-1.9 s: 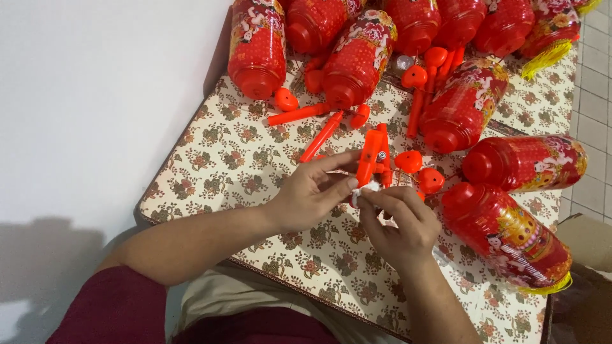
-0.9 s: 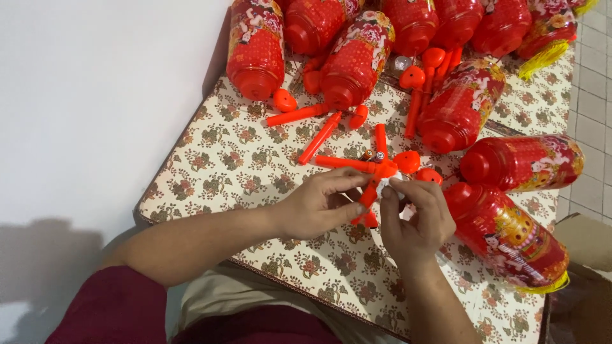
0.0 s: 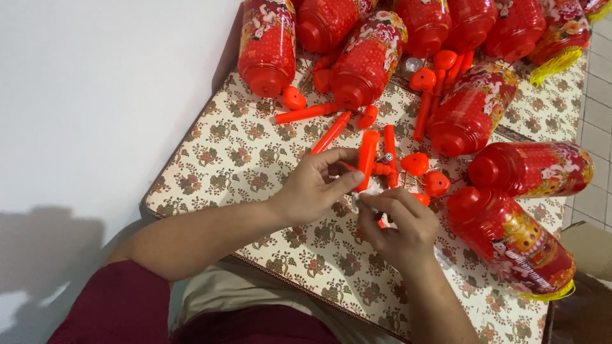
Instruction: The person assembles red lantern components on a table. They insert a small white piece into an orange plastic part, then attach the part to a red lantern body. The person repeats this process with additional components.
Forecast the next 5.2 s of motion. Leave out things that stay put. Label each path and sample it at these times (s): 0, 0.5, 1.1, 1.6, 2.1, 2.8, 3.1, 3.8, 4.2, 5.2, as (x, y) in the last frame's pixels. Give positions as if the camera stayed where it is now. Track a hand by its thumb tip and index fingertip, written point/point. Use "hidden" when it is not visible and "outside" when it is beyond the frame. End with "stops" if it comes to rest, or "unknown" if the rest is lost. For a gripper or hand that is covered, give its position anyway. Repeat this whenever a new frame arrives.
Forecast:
orange plastic handle tube: (366, 161) (386, 176) (384, 169) (351, 149) (350, 157) (355, 199) (352, 181) stops
small white tissue piece: (366, 195) (383, 189) (369, 199) (388, 193) (447, 185) (385, 210) (359, 221) stops
red lantern with yellow tassel: (513, 242) (513, 242) (513, 242) (513, 242) (513, 242) (513, 242) (513, 242) (528, 251) (523, 237) (356, 239)
orange heart-shaped piece: (421, 200) (421, 200) (421, 200) (421, 200) (421, 200) (421, 200) (421, 200) (426, 217) (455, 225) (481, 220)
orange conical handle cap: (382, 224) (382, 224) (382, 224) (382, 224) (382, 224) (382, 224) (382, 224) (380, 206) (394, 198) (473, 160)
left hand: (364, 177)/(371, 156) (370, 190)/(386, 162) (365, 188)/(383, 155) (351, 163)/(359, 132) (352, 162)/(356, 157) (341, 204)/(351, 193) (348, 213)/(360, 191) (366, 239)/(366, 223) (363, 226)/(364, 212) (340, 271)/(396, 191)
right hand: (363, 197)/(362, 198) (381, 188)/(381, 190) (369, 195)/(370, 197) (386, 198)/(385, 204) (464, 186)/(461, 191) (354, 233)/(351, 223) (431, 203)/(423, 187) (417, 225)/(426, 218) (435, 219)/(459, 218) (496, 215)/(488, 202)

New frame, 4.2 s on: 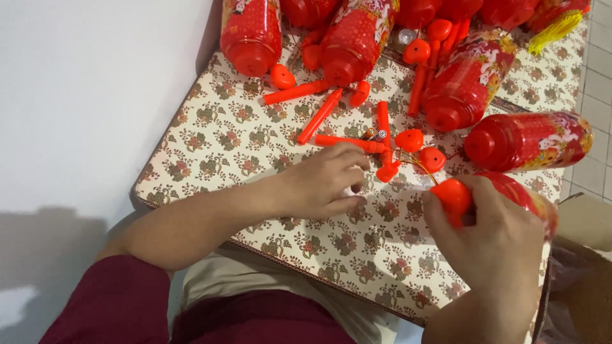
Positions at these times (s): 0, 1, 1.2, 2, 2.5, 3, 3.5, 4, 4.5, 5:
red lantern with yellow tassel: (521, 203) (346, 213) (339, 184) (283, 159) (236, 121) stops
orange heart-shaped piece: (451, 198) (478, 190) (479, 182) (362, 196) hidden hidden hidden (326, 160) (329, 157) (325, 151)
orange conical handle cap: (387, 172) (467, 123) (577, 156) (432, 196) (406, 201) (371, 193) (364, 188) (370, 165) (369, 162) (367, 151)
left hand: (358, 204)/(359, 190) (333, 249)/(390, 165) (324, 215)/(385, 128) (255, 187)/(315, 145) (368, 211)/(397, 174) (357, 192)/(364, 180) (358, 198)/(367, 179) (362, 172)/(370, 158) (365, 168)/(370, 155) (361, 158)/(367, 144)
right hand: (431, 194)/(456, 191) (494, 184)/(486, 172) (506, 176)/(504, 161) (398, 202)/(387, 207) (385, 212)/(376, 204) (365, 211)/(358, 191) (364, 206)/(371, 193) (374, 177)/(374, 171) (370, 171)/(373, 172) (354, 185)/(350, 177)

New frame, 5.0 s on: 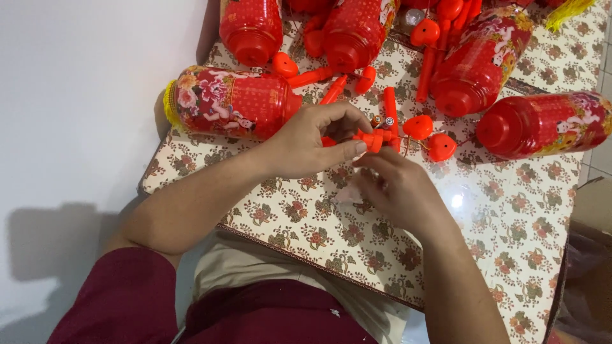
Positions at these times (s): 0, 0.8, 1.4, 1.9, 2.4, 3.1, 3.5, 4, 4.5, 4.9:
small white tissue piece: (349, 194) (409, 172) (393, 155) (383, 157) (396, 160) (391, 155) (401, 165) (414, 175) stops
orange heart-shaped piece: (328, 142) (334, 151) (339, 157) (338, 154) (338, 156) (338, 154) (340, 155) (344, 155) (343, 159) (343, 163)
orange conical handle cap: (370, 141) (376, 159) (374, 152) (372, 148) (372, 153) (373, 153) (375, 157) (385, 161) (386, 168) (389, 165)
left hand: (364, 148)/(371, 133) (371, 161)/(385, 149) (374, 157)/(385, 141) (368, 154)/(381, 143) (372, 158)/(382, 142) (378, 157)/(385, 142) (374, 163)/(376, 140) (376, 162)/(377, 157) (374, 166)/(369, 167) (379, 164)/(378, 163)
right hand: (358, 176)/(355, 168) (405, 170)/(407, 172) (391, 158)/(388, 159) (385, 166)/(382, 159) (381, 162)/(383, 151) (383, 159)/(391, 160) (375, 165)/(391, 142) (380, 166)/(388, 144) (379, 170)/(388, 152) (380, 170)/(395, 152)

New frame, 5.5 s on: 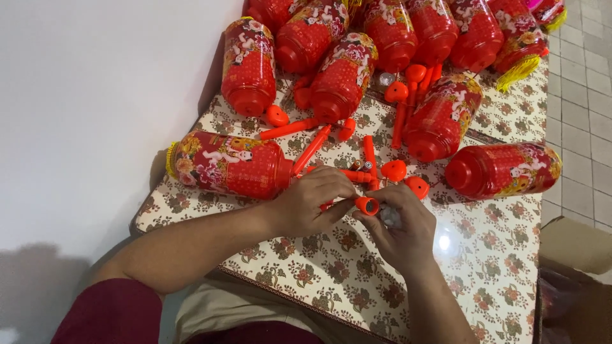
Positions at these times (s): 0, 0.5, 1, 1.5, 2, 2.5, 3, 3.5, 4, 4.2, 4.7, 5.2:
small white tissue piece: (389, 216) (387, 217) (381, 217) (378, 216) (392, 207) (384, 203) (378, 191) (368, 197) (369, 201) (366, 190) (364, 196) (367, 190)
orange conical handle cap: (367, 205) (365, 206) (356, 203) (352, 197) (354, 195) (353, 195) (353, 196) (349, 194) (351, 199) (349, 191) (351, 197) (352, 197)
left hand: (358, 202)/(359, 200) (354, 206)/(354, 205) (345, 215)/(361, 185) (353, 207)/(359, 177) (355, 201)/(358, 182) (355, 205)/(360, 186) (355, 208)/(362, 187) (354, 205)/(364, 186) (349, 209)/(361, 190) (339, 197)/(362, 179) (347, 204)/(361, 188) (351, 207)/(360, 187)
right hand: (357, 209)/(370, 194) (357, 210)/(369, 194) (351, 207)/(355, 191) (356, 202)/(357, 186) (395, 204)/(382, 195) (372, 202)/(377, 194) (379, 202)/(381, 168) (362, 207)/(363, 194) (364, 206)/(367, 201) (363, 205)/(362, 193) (363, 204)/(362, 201) (363, 206)/(362, 196)

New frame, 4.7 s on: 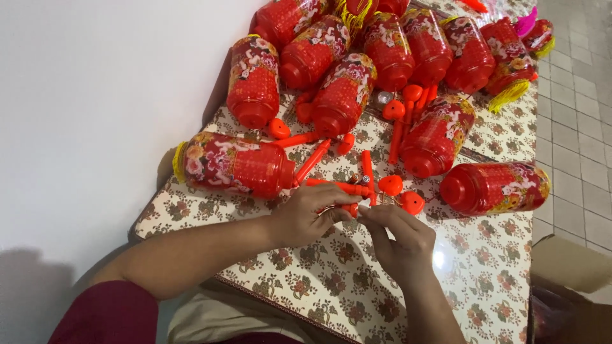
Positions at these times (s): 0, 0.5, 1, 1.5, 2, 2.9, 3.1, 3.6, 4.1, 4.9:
small white tissue piece: (362, 209) (365, 203) (368, 204) (392, 204) (366, 205) (365, 207) (370, 208) (363, 211) (362, 208) (367, 208)
orange conical handle cap: (350, 209) (351, 209) (349, 205) (349, 197) (349, 206) stops
left hand: (346, 216)/(359, 201) (350, 220)/(359, 200) (349, 219)/(358, 195) (350, 206)/(348, 181) (353, 211)/(358, 195) (347, 209)/(355, 198) (351, 212)/(357, 197) (352, 212)/(357, 204) (352, 212)/(354, 205) (351, 212)/(353, 198)
right hand: (361, 217)/(361, 214) (361, 219)/(361, 209) (369, 215)/(367, 211) (388, 208)/(394, 194) (368, 211)/(361, 202) (369, 213)/(364, 207) (375, 214)/(369, 208) (365, 214)/(363, 207) (364, 213)/(362, 211) (379, 206)/(370, 209)

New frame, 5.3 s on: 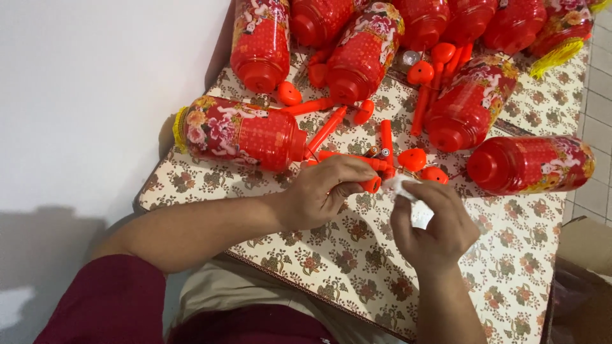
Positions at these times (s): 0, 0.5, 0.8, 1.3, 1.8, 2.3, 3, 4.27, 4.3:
orange conical handle cap: (371, 184) (376, 188) (379, 194) (380, 186) (379, 191) (377, 192) (375, 196) stops
left hand: (364, 186)/(374, 178) (372, 191)/(381, 188) (371, 197)/(379, 193) (370, 190)/(378, 190) (371, 194)/(378, 193) (373, 200)/(380, 191) (376, 205)/(386, 191) (372, 209)/(378, 199) (371, 208)/(377, 198)
right hand: (409, 190)/(404, 188) (395, 189)/(388, 176) (387, 192)/(381, 182) (388, 190)/(387, 172) (390, 191)/(384, 182) (389, 190)/(385, 180) (391, 191)/(386, 183) (386, 195)/(382, 189) (386, 196)/(380, 188)

